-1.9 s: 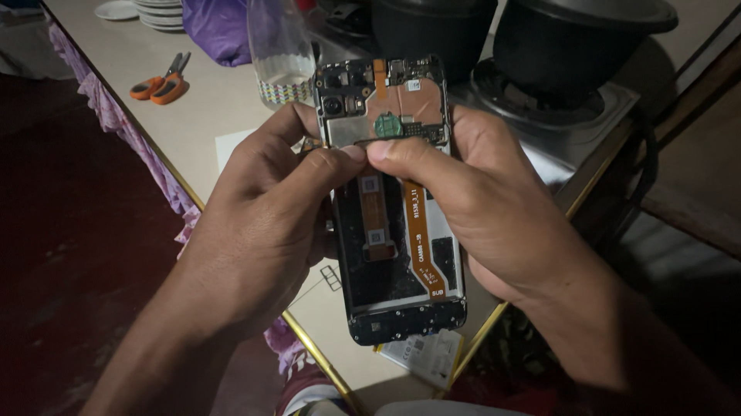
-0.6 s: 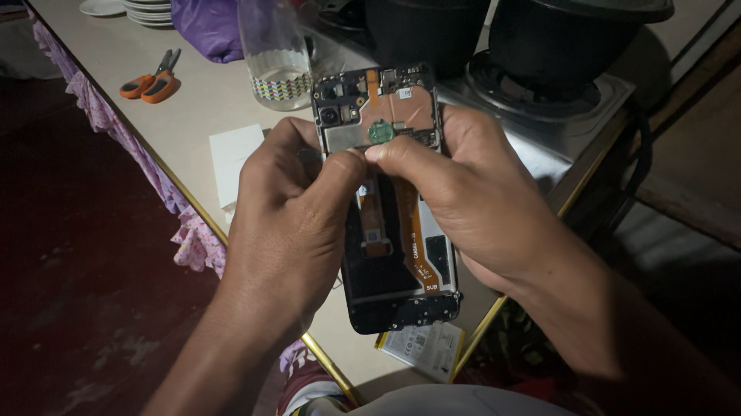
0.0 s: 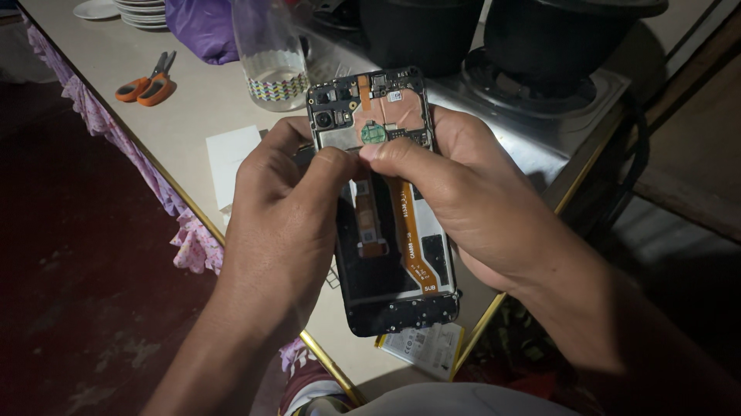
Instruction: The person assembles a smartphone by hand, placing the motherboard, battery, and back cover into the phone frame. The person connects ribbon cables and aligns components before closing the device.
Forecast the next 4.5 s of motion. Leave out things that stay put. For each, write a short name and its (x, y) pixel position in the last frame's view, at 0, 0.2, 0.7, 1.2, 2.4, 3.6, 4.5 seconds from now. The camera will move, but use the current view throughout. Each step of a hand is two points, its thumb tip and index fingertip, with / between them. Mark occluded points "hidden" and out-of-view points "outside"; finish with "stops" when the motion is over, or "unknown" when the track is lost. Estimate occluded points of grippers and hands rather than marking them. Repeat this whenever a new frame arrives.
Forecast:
opened smartphone frame with motherboard: (383, 201) (378, 199) (376, 190) (376, 188) (378, 182) (375, 169) (378, 166)
left hand: (346, 148)/(357, 142) (331, 146)/(342, 134) (349, 146)/(353, 121) (350, 142)/(358, 121) (355, 147)/(350, 111) (362, 134)/(351, 93) (369, 132)/(355, 94)
right hand: (374, 151)/(354, 149) (375, 145)/(350, 127) (381, 144)/(353, 123) (384, 142)/(354, 119) (383, 139)/(355, 126) (404, 126)/(368, 120) (402, 133)/(376, 126)

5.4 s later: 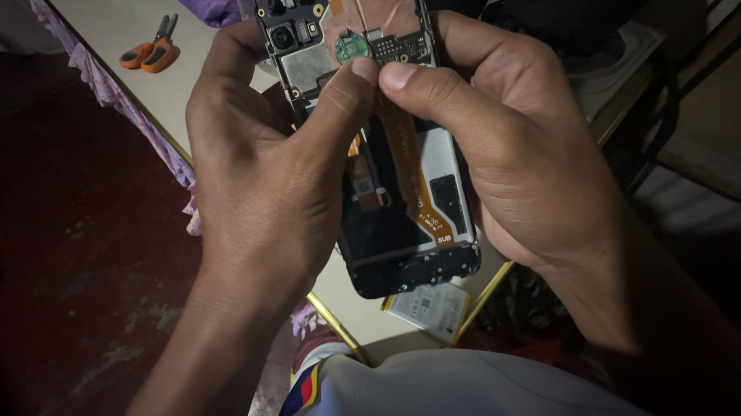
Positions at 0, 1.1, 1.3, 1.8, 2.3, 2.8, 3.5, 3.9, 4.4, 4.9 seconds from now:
opened smartphone frame with motherboard: (374, 129) (388, 127) (388, 126) (391, 120) (383, 138) (370, 135) (370, 138) (372, 141) (391, 148) (390, 153)
left hand: (361, 71)/(314, 26) (376, 91)/(346, 23) (375, 90)/(345, 22) (384, 85)/(348, 10) (346, 73)/(350, 44) (326, 56)/(358, 54) (275, 28)/(350, 46) (279, 62)/(339, 84) (337, 78)/(379, 88) (310, 61)/(364, 82)
right hand: (405, 83)/(361, 70) (418, 67)/(377, 69) (416, 71)/(380, 71) (411, 70)/(385, 71) (415, 65)/(373, 64) (410, 78)/(373, 65) (405, 79)/(371, 71) (406, 75)/(372, 73) (427, 49)/(387, 73) (423, 53)/(392, 68)

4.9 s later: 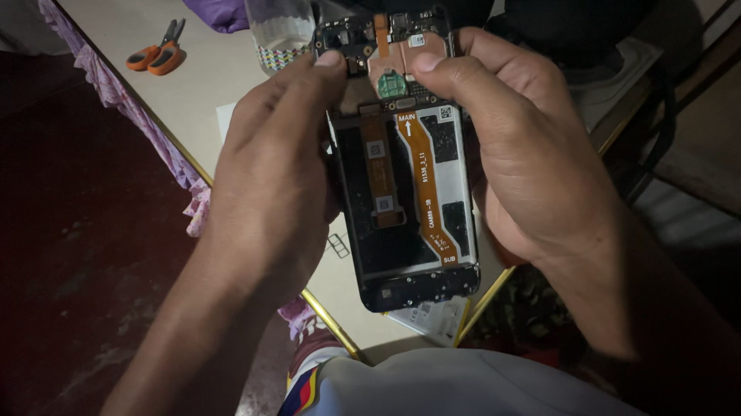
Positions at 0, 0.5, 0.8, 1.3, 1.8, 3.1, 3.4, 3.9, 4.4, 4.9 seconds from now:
opened smartphone frame with motherboard: (397, 158) (393, 156) (391, 160) (295, 172) (291, 187) (185, 209) (202, 230) (275, 246) (284, 248) (266, 233)
blue plastic pry tool: hidden hidden hidden (440, 249) (433, 237) (417, 208) (390, 228) (384, 210) (387, 217) (390, 219)
left hand: (323, 67)/(374, 88) (317, 61)/(373, 108) (327, 67)/(369, 116) (218, 101)/(266, 110) (210, 115)/(249, 112) (168, 126)/(192, 163) (161, 129)/(197, 171) (249, 224)/(271, 228) (266, 237)/(265, 221) (246, 218)/(254, 199)
right hand: (433, 63)/(402, 76) (430, 60)/(402, 73) (425, 69)/(390, 80) (455, 130)/(442, 131) (457, 244)/(450, 226) (398, 227)/(392, 210) (382, 252)/(376, 237) (382, 236)/(388, 230) (383, 224)/(377, 213) (349, 257)/(336, 229)

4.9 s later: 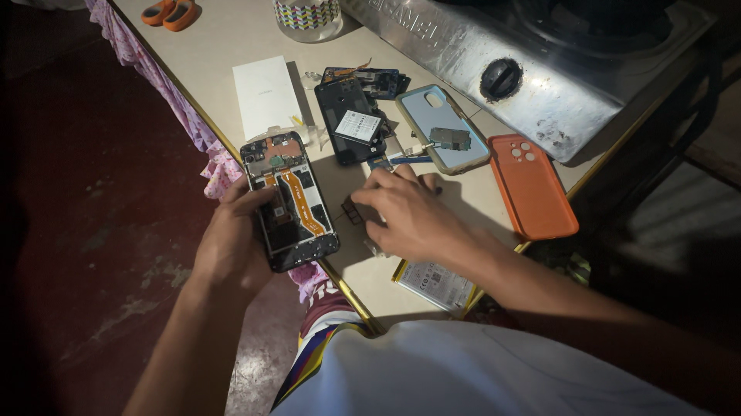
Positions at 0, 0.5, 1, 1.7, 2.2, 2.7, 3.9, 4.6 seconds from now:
opened smartphone frame with motherboard: (289, 201) (282, 200) (305, 208) (308, 189) (303, 190) (320, 217) (369, 117) (415, 111)
silver phone battery with yellow edges: (437, 280) (437, 280) (437, 280) (437, 279) (446, 272) (492, 231) (470, 152) (490, 71)
left hand: (270, 185)/(277, 166) (259, 184)/(285, 182) (282, 189)/(314, 194) (268, 159)/(301, 154) (263, 155)/(300, 153) (327, 206)/(288, 168) (366, 115)/(346, 65) (361, 77)/(408, 42)
right hand: (372, 230)/(358, 201) (494, 162)/(491, 147) (425, 172)/(424, 158) (418, 290)/(435, 244) (421, 276)/(432, 258) (476, 228)/(449, 185) (511, 142)/(457, 136) (512, 78)/(468, 53)

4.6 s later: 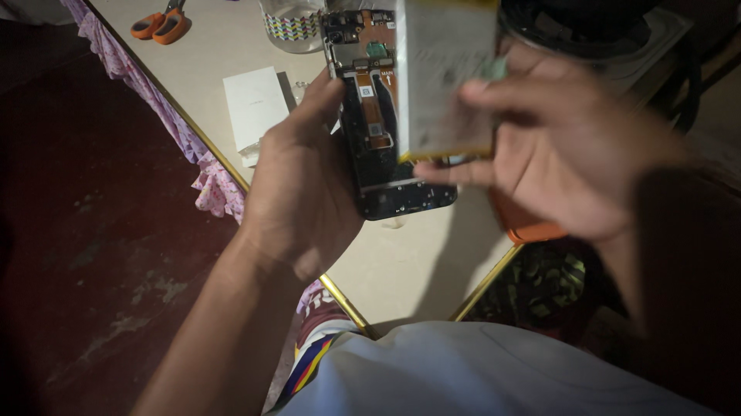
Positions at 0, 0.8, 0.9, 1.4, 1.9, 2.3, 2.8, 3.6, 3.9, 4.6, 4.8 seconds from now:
opened smartphone frame with motherboard: (387, 118) (391, 125) (391, 125) (402, 130) (407, 130) (404, 127) (404, 130) (401, 130) (402, 124) (417, 125) (419, 126)
silver phone battery with yellow edges: (447, 79) (422, 109) (417, 115) (410, 121) (418, 116) (427, 110) (417, 123) (403, 145) (404, 144) (416, 147) (418, 148)
left hand: (332, 85)/(378, 53) (331, 78)/(406, 81) (335, 79)/(410, 89) (381, 113)/(382, 69) (408, 130)/(371, 76) (305, 64)/(398, 71) (337, 77)/(403, 81) (371, 92)/(389, 73) (388, 119)/(371, 70) (407, 117)/(393, 61) (407, 117)/(396, 58)
right hand: (472, 85)/(433, 63) (434, 97)/(428, 32) (429, 106)/(423, 43) (429, 108)/(429, 43) (446, 96)/(437, 66) (458, 84)/(452, 36) (447, 101)/(439, 52) (431, 125)/(435, 71) (429, 133)/(445, 88) (456, 88)/(441, 86) (464, 87)/(448, 86)

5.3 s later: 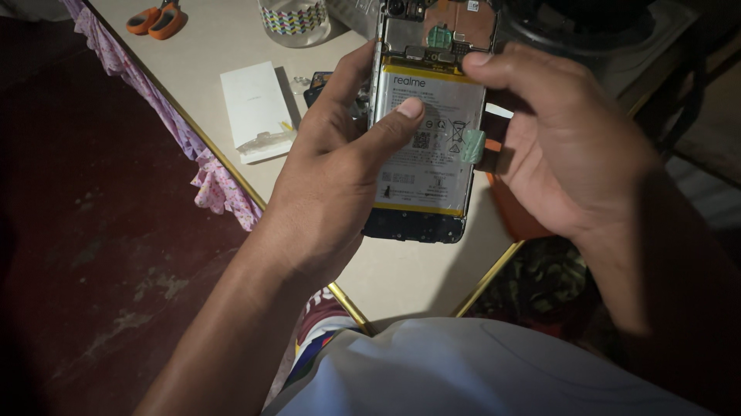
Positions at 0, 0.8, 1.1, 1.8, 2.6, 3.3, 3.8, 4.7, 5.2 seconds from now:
opened smartphone frame with motherboard: (427, 116) (430, 120) (417, 132) (376, 202) (433, 185) (442, 172) (424, 163) (378, 158) (379, 150)
silver phone battery with yellow edges: (426, 140) (429, 145) (416, 164) (377, 225) (429, 209) (439, 192) (422, 185) (382, 180) (380, 172)
left hand: (418, 106)/(402, 43) (423, 117)/(408, 57) (411, 133)/(398, 86) (374, 172)/(378, 138) (438, 157)/(441, 132) (458, 135)/(460, 114) (434, 134)/(435, 107) (384, 135)/(384, 119) (379, 125)/(376, 116)
right hand: (486, 61)/(443, 65) (475, 63)/(437, 71) (460, 87)/(430, 95) (400, 160)/(379, 159) (468, 144)/(437, 134) (478, 126)/(446, 117) (455, 128)/(431, 133) (399, 130)/(388, 137) (402, 125)/(389, 135)

